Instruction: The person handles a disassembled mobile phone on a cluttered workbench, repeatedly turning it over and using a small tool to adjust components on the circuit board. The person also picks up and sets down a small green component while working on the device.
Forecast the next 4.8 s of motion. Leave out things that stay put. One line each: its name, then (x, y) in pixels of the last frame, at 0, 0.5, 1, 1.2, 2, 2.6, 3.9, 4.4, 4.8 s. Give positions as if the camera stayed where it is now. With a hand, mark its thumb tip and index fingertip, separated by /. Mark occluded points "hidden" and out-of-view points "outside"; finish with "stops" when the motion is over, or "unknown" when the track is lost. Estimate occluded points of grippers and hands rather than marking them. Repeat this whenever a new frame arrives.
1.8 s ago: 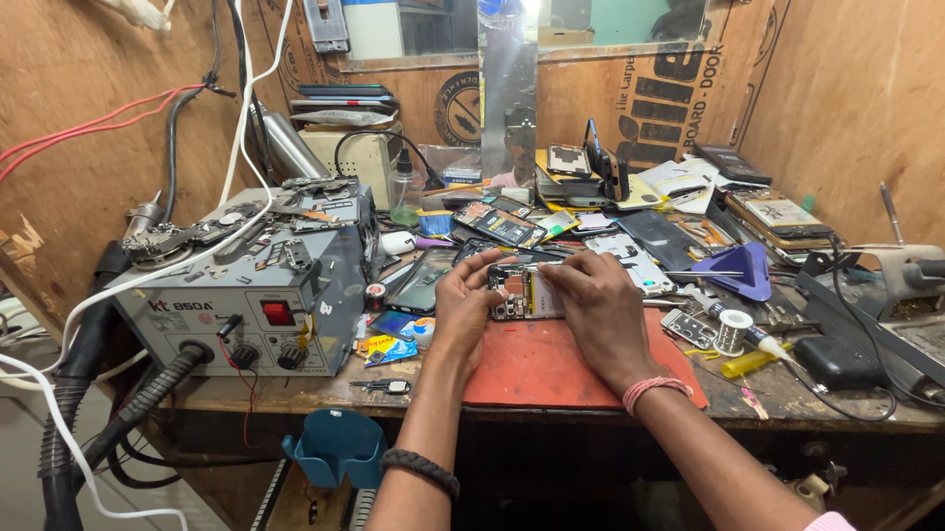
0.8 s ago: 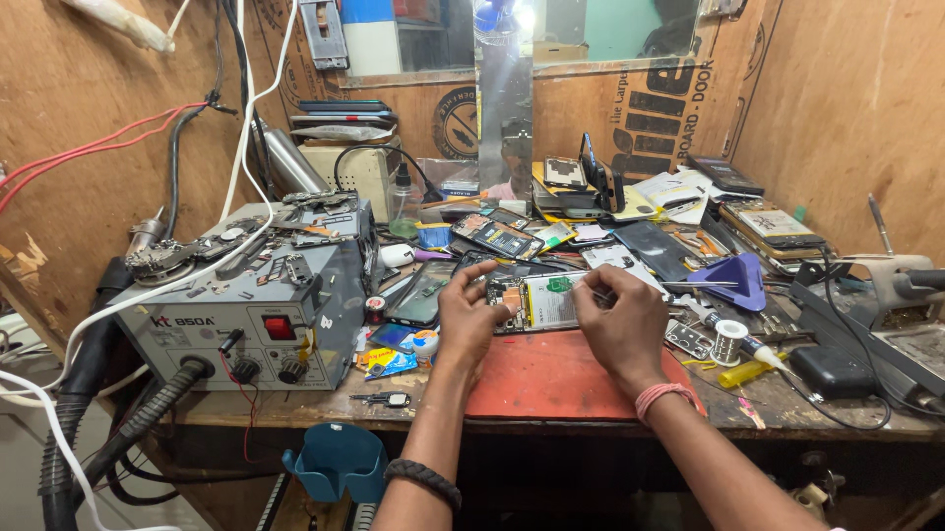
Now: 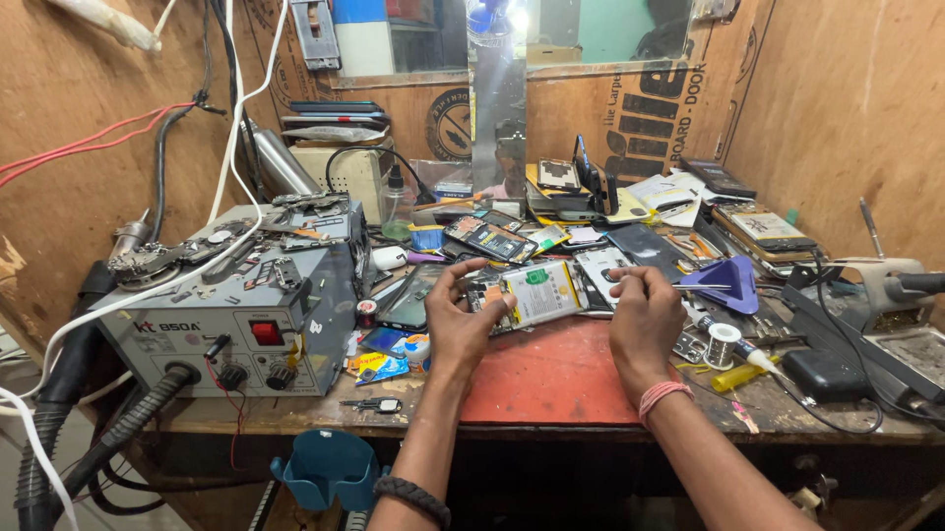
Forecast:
disassembled phone with exposed battery: (529, 295) (497, 274) (533, 288) (538, 290) (582, 276) (576, 288) (575, 287) (573, 289) (568, 296)
small thin metal tool: (610, 276) (553, 320) hidden hidden hidden hidden hidden hidden hidden
left hand: (513, 298)/(486, 260) (484, 285)/(442, 243) (510, 291)/(477, 247) (501, 283)/(472, 253) (499, 314)/(505, 309) (515, 318)/(503, 316) (503, 306)/(502, 300) (499, 303)/(503, 282) (505, 283)/(503, 276)
right hand: (634, 278)/(612, 277) (557, 321)/(557, 316) (576, 284)/(594, 257) (574, 285)/(580, 274) (613, 276)/(626, 268) (610, 281)/(618, 271) (617, 283)/(618, 273) (584, 293)/(605, 270) (593, 302)/(605, 282)

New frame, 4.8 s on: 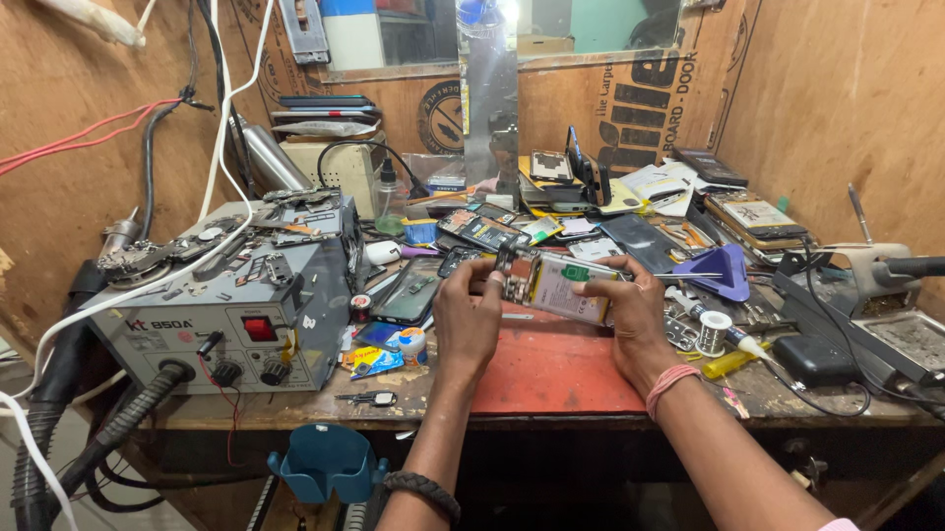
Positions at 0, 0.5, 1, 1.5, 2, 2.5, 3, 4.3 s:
disassembled phone with exposed battery: (558, 286) (549, 307) stops
left hand: (495, 274)/(493, 268) (515, 293)/(516, 272) (510, 291)/(512, 275) (513, 287)/(513, 278) (514, 287)/(512, 279) (517, 287)/(513, 278) (515, 289)/(509, 273) (455, 350)/(434, 322)
right hand: (582, 291)/(594, 271) (574, 301)/(576, 281) stops

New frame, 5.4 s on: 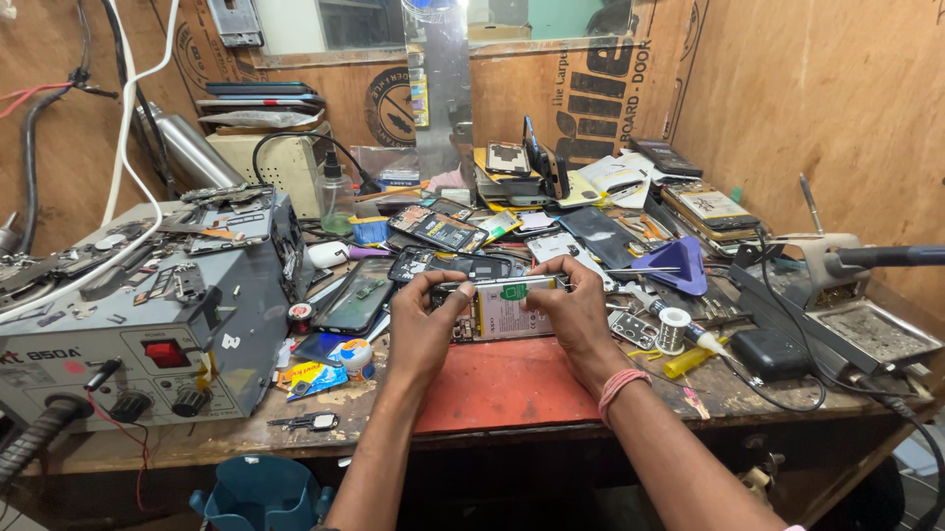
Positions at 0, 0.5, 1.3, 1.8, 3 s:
left hand: (467, 288)/(462, 279) (466, 291)/(461, 280) (469, 290)/(466, 284) (469, 291)/(461, 278) (481, 305)/(459, 285)
right hand: (527, 302)/(530, 283) (528, 304)/(530, 282) (528, 306)/(529, 284) (571, 255)/(536, 263) (539, 291)/(524, 283)

